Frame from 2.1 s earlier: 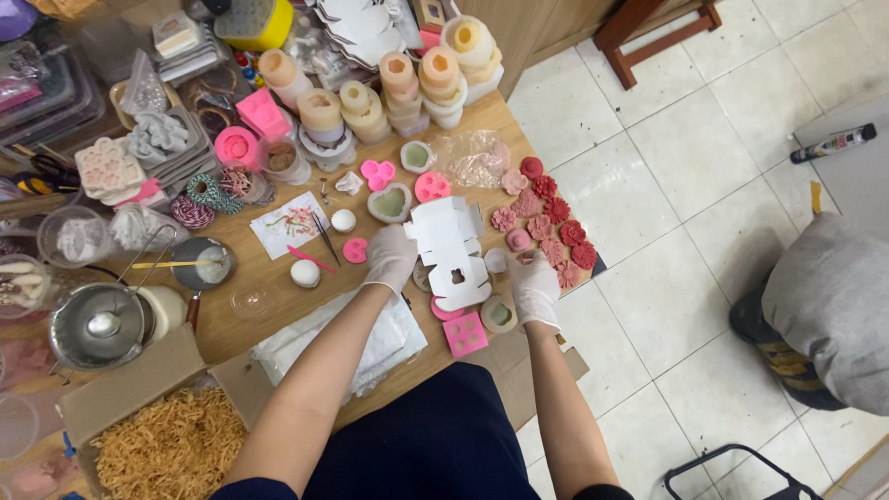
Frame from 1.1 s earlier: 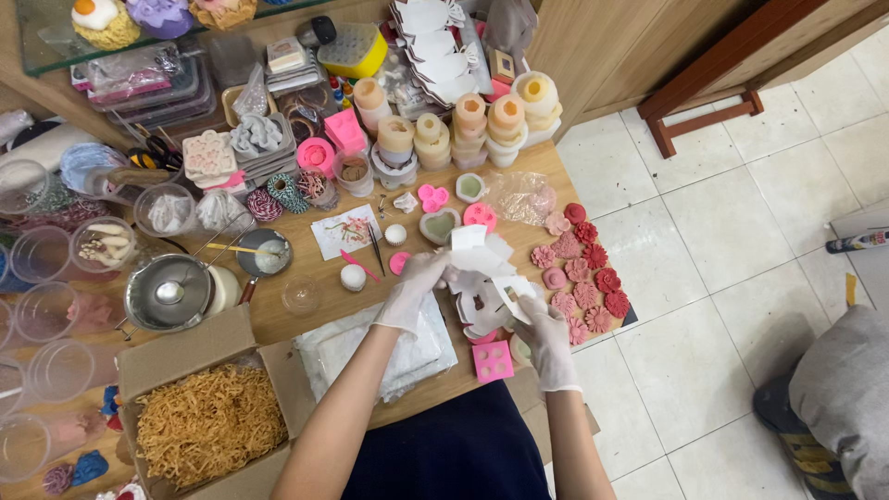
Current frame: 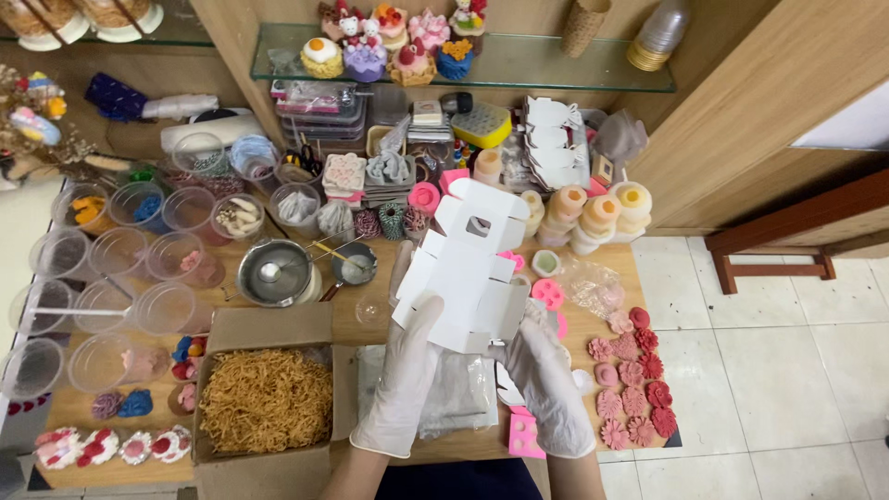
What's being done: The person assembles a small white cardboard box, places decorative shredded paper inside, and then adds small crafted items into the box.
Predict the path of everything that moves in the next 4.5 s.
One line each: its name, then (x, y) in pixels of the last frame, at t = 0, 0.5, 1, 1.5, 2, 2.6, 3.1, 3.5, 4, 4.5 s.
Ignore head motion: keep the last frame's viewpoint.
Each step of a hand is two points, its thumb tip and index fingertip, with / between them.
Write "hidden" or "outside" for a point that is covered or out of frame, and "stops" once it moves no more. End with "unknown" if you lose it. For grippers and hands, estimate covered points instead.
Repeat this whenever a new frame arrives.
small white cardboard box with window lid: (463, 271) (447, 277) (452, 306) (446, 289) (456, 310) (450, 293) (444, 286) (455, 306) (452, 335) (452, 338)
left hand: (433, 307)/(414, 259) (408, 319)/(388, 269) (414, 427)/(401, 290) (437, 359)/(399, 276) (428, 366)/(403, 280) (401, 336)/(406, 277) (407, 342)/(400, 288) (438, 344)/(425, 297) (450, 367)/(443, 314) (463, 369)/(448, 314)
right hand: (526, 325)/(510, 289) (495, 331)/(503, 277) (511, 351)/(503, 284) (484, 360)/(520, 276) (503, 345)/(493, 308) (487, 350)/(492, 296) (489, 331)/(499, 289) (487, 324)/(488, 289) (464, 326)/(463, 318) (469, 326)/(474, 313)

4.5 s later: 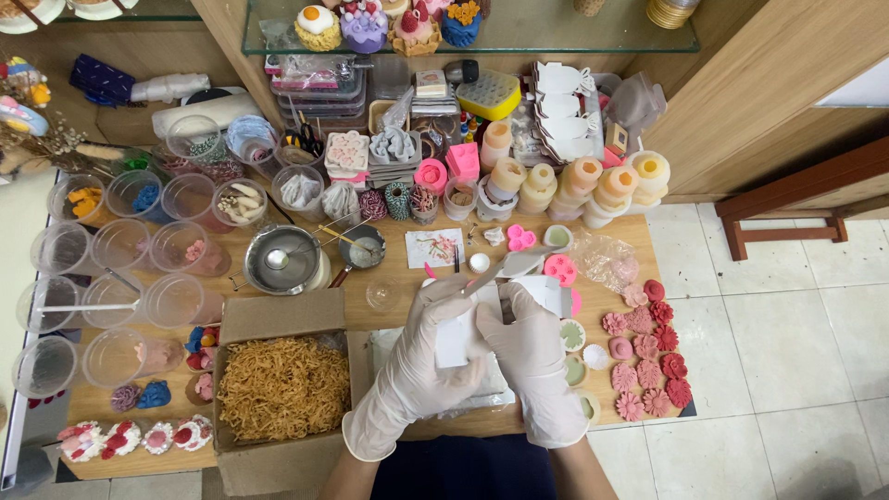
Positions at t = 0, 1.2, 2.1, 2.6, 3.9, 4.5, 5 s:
small white cardboard box with window lid: (465, 322) (449, 328) (448, 362) (445, 370) (440, 358) (438, 359) (456, 337)
left hand: (479, 355)/(466, 300) (423, 298)/(453, 293) (416, 326)/(444, 328) (417, 340)/(436, 335) (383, 315)/(417, 316) (417, 308)/(443, 307) (420, 315)/(454, 317)
right hand: (483, 310)/(488, 296) (468, 318)/(471, 288) (465, 355)/(462, 339) (451, 354)/(458, 345) (423, 341)/(412, 316) (440, 318)/(448, 314) (483, 320)/(481, 268)

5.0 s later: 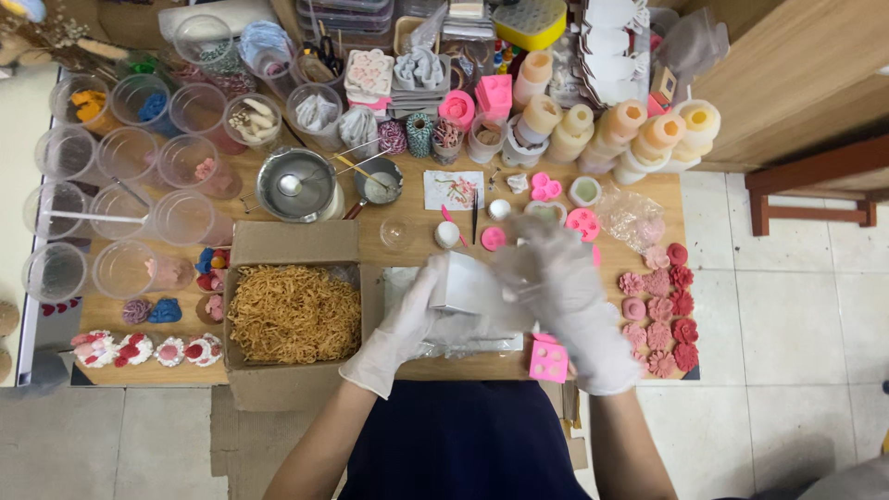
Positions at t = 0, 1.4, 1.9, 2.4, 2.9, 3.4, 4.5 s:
small round translucent white disc: hidden (604, 313) (628, 294) (469, 316) (468, 317) (535, 278) hidden
left hand: (436, 263)/(470, 268) (458, 355)/(440, 284) (448, 368)/(425, 288) (467, 323)/(451, 297) (457, 309)/(445, 288) (353, 312)/(339, 294) (294, 347)/(278, 319)
right hand: (504, 274)/(508, 219) (610, 313)/(624, 309) (646, 300)/(656, 294) (485, 311)/(487, 305) (481, 310)/(482, 308) (552, 277)/(553, 275) (380, 312)/(383, 299)

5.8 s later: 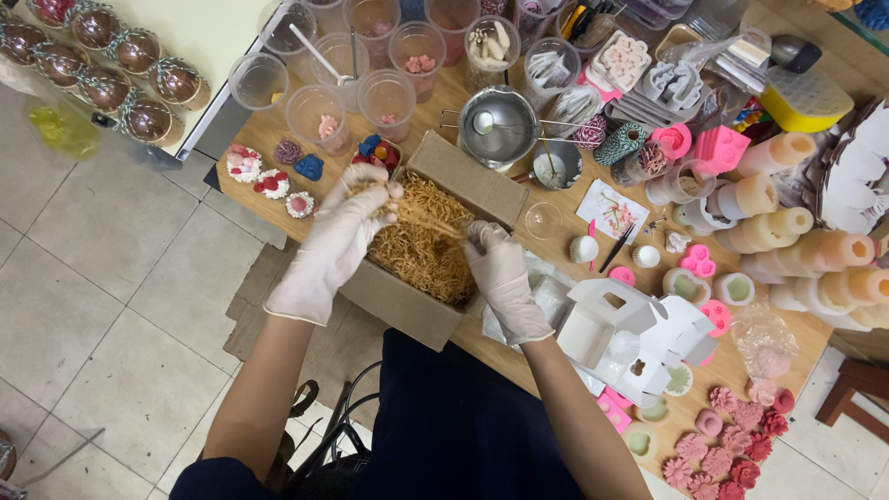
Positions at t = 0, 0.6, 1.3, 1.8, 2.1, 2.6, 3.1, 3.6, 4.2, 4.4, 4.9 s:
bunch of tan shredded paper: (406, 208) (448, 224) (432, 232) (570, 319) (600, 338) (578, 334) stops
left hand: (386, 188)/(382, 180) (456, 255)/(448, 225) (424, 182)/(432, 192) (514, 241)/(538, 235) (562, 290)/(568, 277) (586, 343)/(591, 328) (581, 339)/(582, 328) (585, 356)/(581, 338) (591, 341)/(585, 337) (587, 338)/(587, 336) (588, 339)/(606, 323)
right hand: (461, 242)/(465, 229) (465, 234)/(466, 218) (438, 249)/(447, 201) (594, 333)/(604, 316) (624, 354)/(633, 339) (595, 342)/(609, 321) (601, 357)/(614, 340) (601, 357)/(625, 338) (586, 355)/(615, 340) (597, 362)/(622, 342) (586, 354)/(617, 332)

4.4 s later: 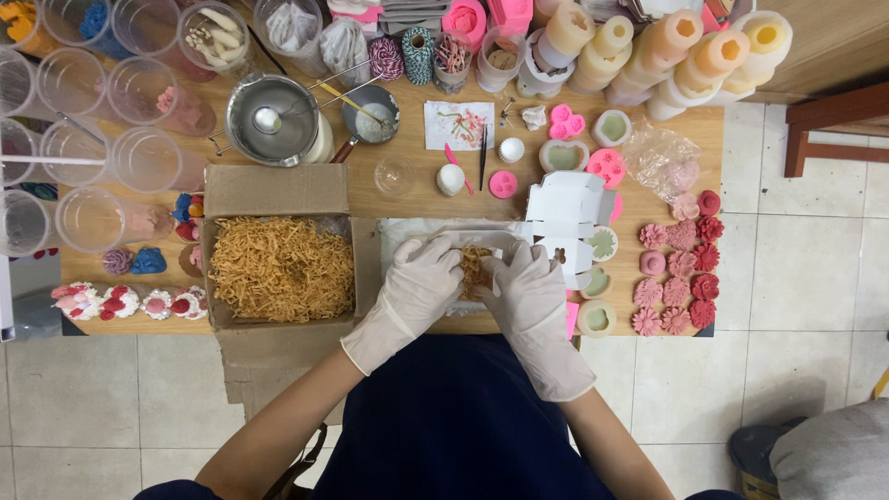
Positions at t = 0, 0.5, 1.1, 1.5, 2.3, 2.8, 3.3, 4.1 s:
bunch of tan shredded paper: hidden hidden hidden hidden hidden hidden (265, 296) (209, 224)
left hand: (452, 280)/(451, 279) (461, 277)/(466, 254) (441, 300)/(437, 278) (445, 279)/(437, 275) (438, 275)/(420, 253) (244, 341)/(232, 331) (284, 314)/(236, 263) (261, 298)/(253, 278)
right hand: (479, 294)/(491, 263) (471, 290)/(487, 254) (483, 280)/(486, 266) (476, 286)/(484, 262) (455, 288)/(456, 259) (305, 307)/(275, 273) (283, 300)/(275, 272) (222, 210)/(203, 186)

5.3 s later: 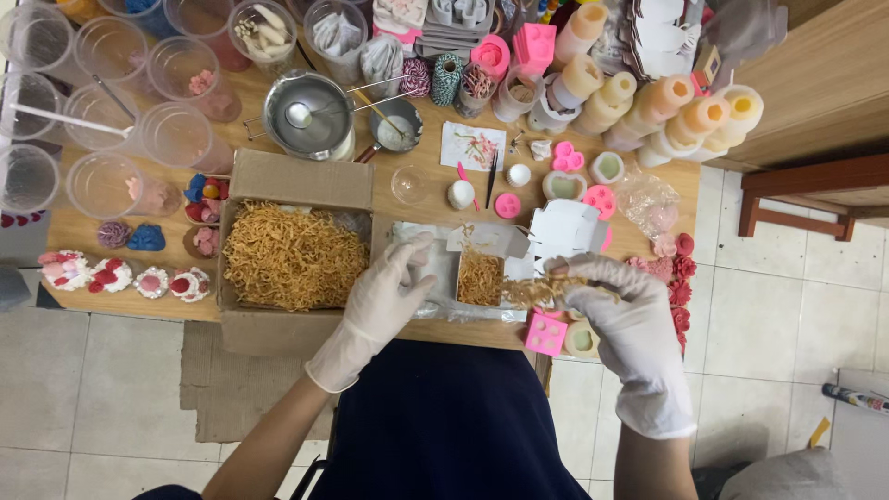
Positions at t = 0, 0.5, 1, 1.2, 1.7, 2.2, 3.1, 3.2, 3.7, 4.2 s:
bunch of tan shredded paper: (545, 289) (576, 324) (538, 264) (507, 266) (488, 270) (488, 272) (502, 275) (506, 264) (494, 268) (501, 277)
left hand: (435, 283)/(431, 240) (462, 282)/(443, 238) (451, 277)/(445, 247) (458, 284)/(456, 261) (463, 288)/(474, 266) (467, 287)/(469, 277) (476, 283)/(479, 278) (479, 285)/(485, 271) (468, 303)/(473, 283) (475, 299)/(471, 287)
right hand: (570, 294)/(566, 270) (603, 337)/(606, 323) (556, 273)/(554, 257) (527, 274)/(524, 260) (493, 279)/(503, 281) (483, 289)/(480, 274) (499, 284)/(505, 272) (491, 285)/(494, 270) (483, 294)/(484, 282) (521, 289)/(521, 278)

